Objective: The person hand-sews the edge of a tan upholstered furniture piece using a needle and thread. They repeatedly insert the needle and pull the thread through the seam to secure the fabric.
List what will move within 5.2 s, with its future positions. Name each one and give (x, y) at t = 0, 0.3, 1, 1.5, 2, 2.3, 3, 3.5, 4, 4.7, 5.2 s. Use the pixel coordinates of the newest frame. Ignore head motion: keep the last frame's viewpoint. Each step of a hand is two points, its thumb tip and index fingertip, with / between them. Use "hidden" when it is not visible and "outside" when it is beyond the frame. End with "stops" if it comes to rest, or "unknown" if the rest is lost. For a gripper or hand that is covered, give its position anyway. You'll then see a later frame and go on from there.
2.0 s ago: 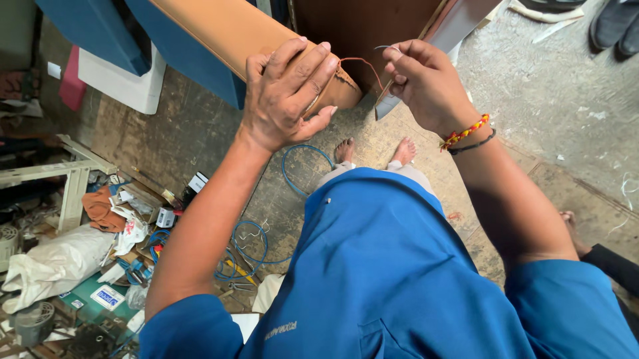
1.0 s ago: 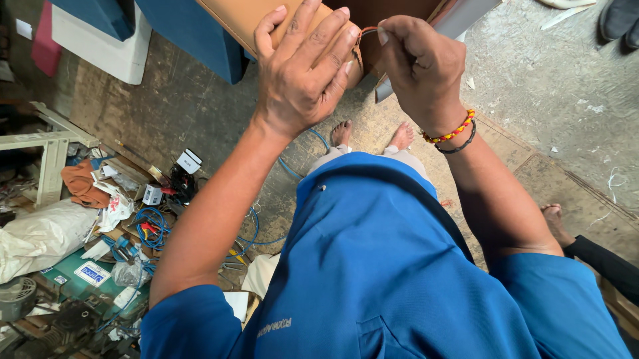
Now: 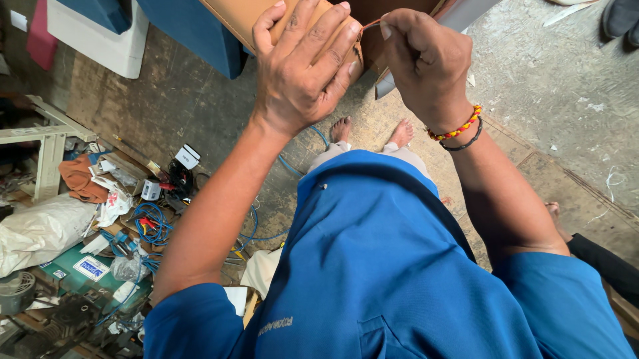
curved needle with thread: (372, 24) (382, 35) (393, 50) (380, 52) (376, 51) (374, 62) (372, 70) (372, 71) (388, 58) (400, 69) (427, 75)
tan upholstered cushion: (240, 14) (251, 19) (265, 24) (260, 29) (259, 37) (258, 42) (265, 45) (265, 42) (274, 19) outside outside
left hand: (345, 62)/(355, 25) (354, 69)/(363, 37) (358, 82)/(374, 49) (351, 90)/(365, 52) (347, 88)/(363, 53) (347, 93)/(360, 59) (348, 98)/(365, 66) (349, 101)/(366, 67) (358, 106)/(379, 59) (374, 93)/(399, 49) (399, 93)/(434, 44)
right hand: (395, 28)/(390, 27) (402, 38)/(401, 37) (412, 53)/(409, 54) (402, 53)/(397, 52) (389, 49)/(387, 47) (379, 56)/(375, 54) (377, 62)/(379, 73) (374, 58)/(386, 74) (405, 45)/(402, 50) (432, 23)/(411, 33) (466, 28)/(458, 33)

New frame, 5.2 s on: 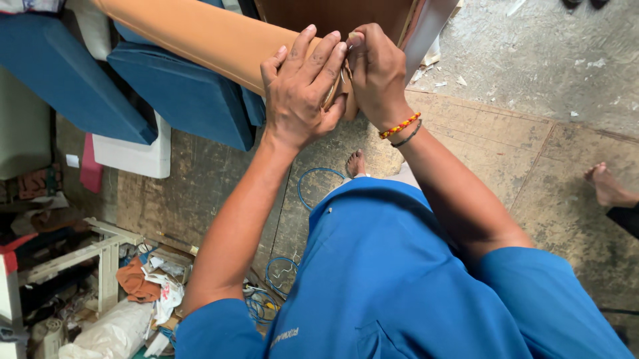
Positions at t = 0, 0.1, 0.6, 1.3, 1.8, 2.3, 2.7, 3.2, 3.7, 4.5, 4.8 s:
curved needle with thread: (347, 68) (353, 72) (389, 66) (448, 90) (305, 300) (444, 123) (372, 69) (382, 78) (389, 91) (400, 110) (406, 105)
tan upholstered cushion: (220, 42) (221, 41) (253, 34) (265, 54) (270, 67) (284, 51) (278, 57) (281, 66) (294, 75) (302, 87) (304, 83)
left hand: (339, 94)/(343, 42) (344, 100)/(348, 44) (378, 90)/(385, 31) (370, 99)/(378, 46) (364, 103)/(373, 54) (371, 97)/(374, 41) (361, 112)/(359, 59) (362, 120)/(364, 73) (369, 132)/(379, 88) (374, 144)/(389, 103) (380, 143)/(395, 100)
right hand: (357, 19)/(357, 27) (357, 26)/(357, 35) (384, 70)/(392, 51) (442, 113)/(431, 119) (315, 311)/(318, 307) (449, 125)/(444, 120) (388, 70)/(383, 70) (395, 80)/(391, 78) (401, 87)/(395, 91) (409, 103)/(401, 107) (415, 100)/(407, 101)

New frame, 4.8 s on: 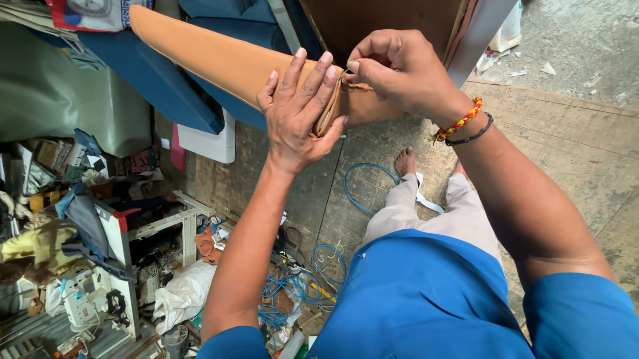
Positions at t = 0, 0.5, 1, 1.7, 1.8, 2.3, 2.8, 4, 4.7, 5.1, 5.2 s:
curved needle with thread: (345, 72) (351, 84) (352, 91) (361, 109) (360, 116) (368, 111) (372, 96) (410, 228) (356, 215) (373, 233) (417, 234)
tan upholstered cushion: (232, 68) (242, 71) (245, 72) (258, 72) (258, 71) (261, 62) (264, 60) (290, 57) (311, 44) (301, 45) (293, 43)
left hand: (342, 120)/(336, 69) (347, 125)/(344, 76) (349, 126)/(350, 79) (359, 129)/(363, 79) (357, 127)/(364, 78) (360, 120)/(369, 64) (364, 96)/(369, 58) (373, 84)/(378, 69) (387, 87)/(407, 51) (393, 118)/(397, 50) (398, 101)/(400, 49)
right hand: (352, 64)/(348, 67) (352, 78)/(351, 82) (353, 84)/(362, 91) (374, 74)/(379, 71) (367, 76)/(372, 75) (361, 103)/(369, 91) (374, 104)/(374, 103) (396, 239)/(404, 236) (353, 220)/(350, 207) (369, 244)/(360, 224) (408, 246)/(399, 226)

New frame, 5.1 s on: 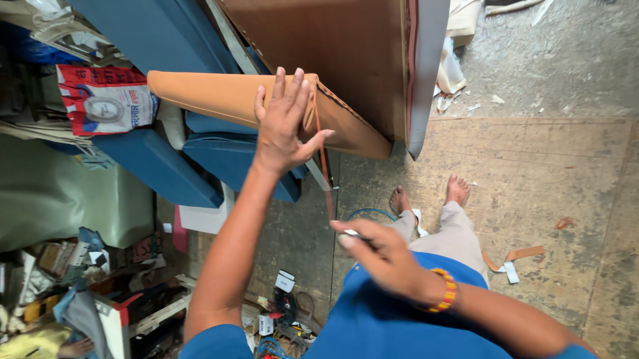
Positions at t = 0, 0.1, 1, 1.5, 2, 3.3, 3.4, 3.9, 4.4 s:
curved needle with thread: (349, 233) (390, 222) (317, 103) (319, 100) (321, 101) (319, 104) (320, 103) (320, 106) (317, 111)
tan upholstered cushion: (238, 98) (234, 101) (232, 106) (231, 107) (231, 107) (230, 110) (231, 109) (235, 111) (228, 116)
left hand: (329, 131)/(308, 80) (329, 119)/(312, 81) (307, 124)/(308, 99) (308, 124)/(309, 100) (311, 126)/(310, 101) (309, 127)/(309, 99) (309, 128)/(310, 101) (313, 129)/(312, 102) (309, 132)/(309, 106)
right hand: (349, 244)/(336, 230) (386, 235)/(373, 221) (321, 91)/(321, 92) (326, 94)/(324, 95) (331, 95)/(328, 96) (319, 97)/(324, 104) (320, 97)/(323, 104) (319, 97)/(323, 103) (317, 104)/(324, 107)

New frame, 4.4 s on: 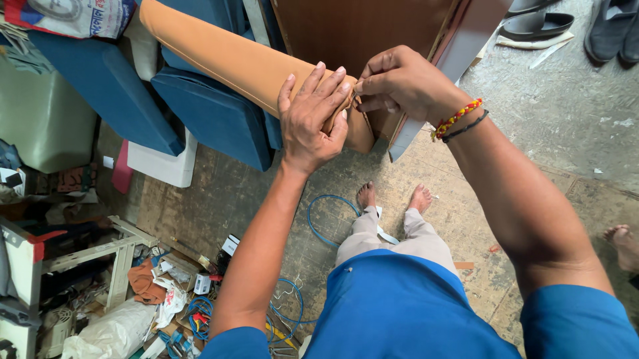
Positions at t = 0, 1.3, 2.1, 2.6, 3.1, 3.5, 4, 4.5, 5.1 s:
curved needle with thread: (354, 94) (339, 82) (356, 94) (446, 76) (348, 183) (323, 193) (340, 194) (339, 100) (314, 90)
tan upholstered cushion: (252, 68) (252, 66) (251, 64) (253, 63) (250, 64) (252, 63) (247, 61) (231, 70) (228, 67)
left hand: (338, 114)/(349, 85) (326, 120)/(335, 75) (334, 85)/(334, 65) (328, 70)/(330, 43) (319, 65)/(323, 45) (318, 91)/(320, 62) (319, 88)/(312, 69) (308, 109)/(306, 93) (307, 111)/(304, 101)
right hand: (357, 86)/(363, 92) (337, 69)/(345, 60) (364, 74)/(360, 83) (462, 55)/(448, 71) (347, 186)/(344, 181) (320, 196)/(316, 188) (338, 197)/(333, 188) (351, 103)/(346, 96) (322, 88)/(321, 89)

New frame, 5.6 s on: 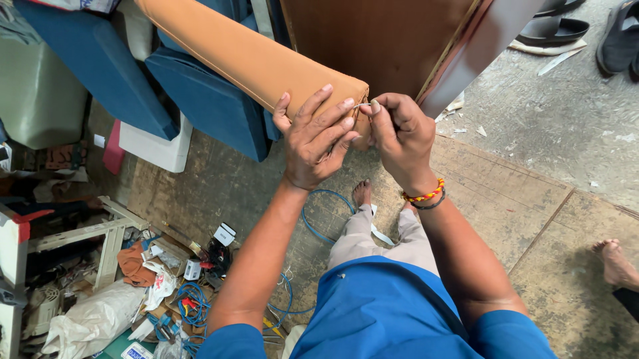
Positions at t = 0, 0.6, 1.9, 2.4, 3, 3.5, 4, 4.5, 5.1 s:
curved needle with thread: (362, 105) (363, 106) (374, 113) (378, 110) (371, 127) (377, 136) (378, 133) (296, 237) (529, 180)
tan upholstered cushion: (260, 65) (261, 64) (271, 77) (269, 76) (269, 79) (270, 83) (269, 81) (275, 86) (276, 85)
left hand: (357, 131)/(352, 124) (357, 133)/(354, 128) (368, 139)/(366, 130) (374, 137)/(373, 120) (376, 133)/(381, 115) (386, 136)/(388, 115) (386, 133)/(389, 110) (387, 133)/(386, 110) (383, 132)/(380, 120)
right hand: (377, 105)/(374, 106) (374, 104)/(369, 109) (368, 100)/(374, 110) (397, 79)/(389, 76) (387, 73)/(375, 85) (376, 115)/(387, 99) (387, 112)/(380, 117) (299, 253)/(298, 251) (528, 162)/(536, 161)

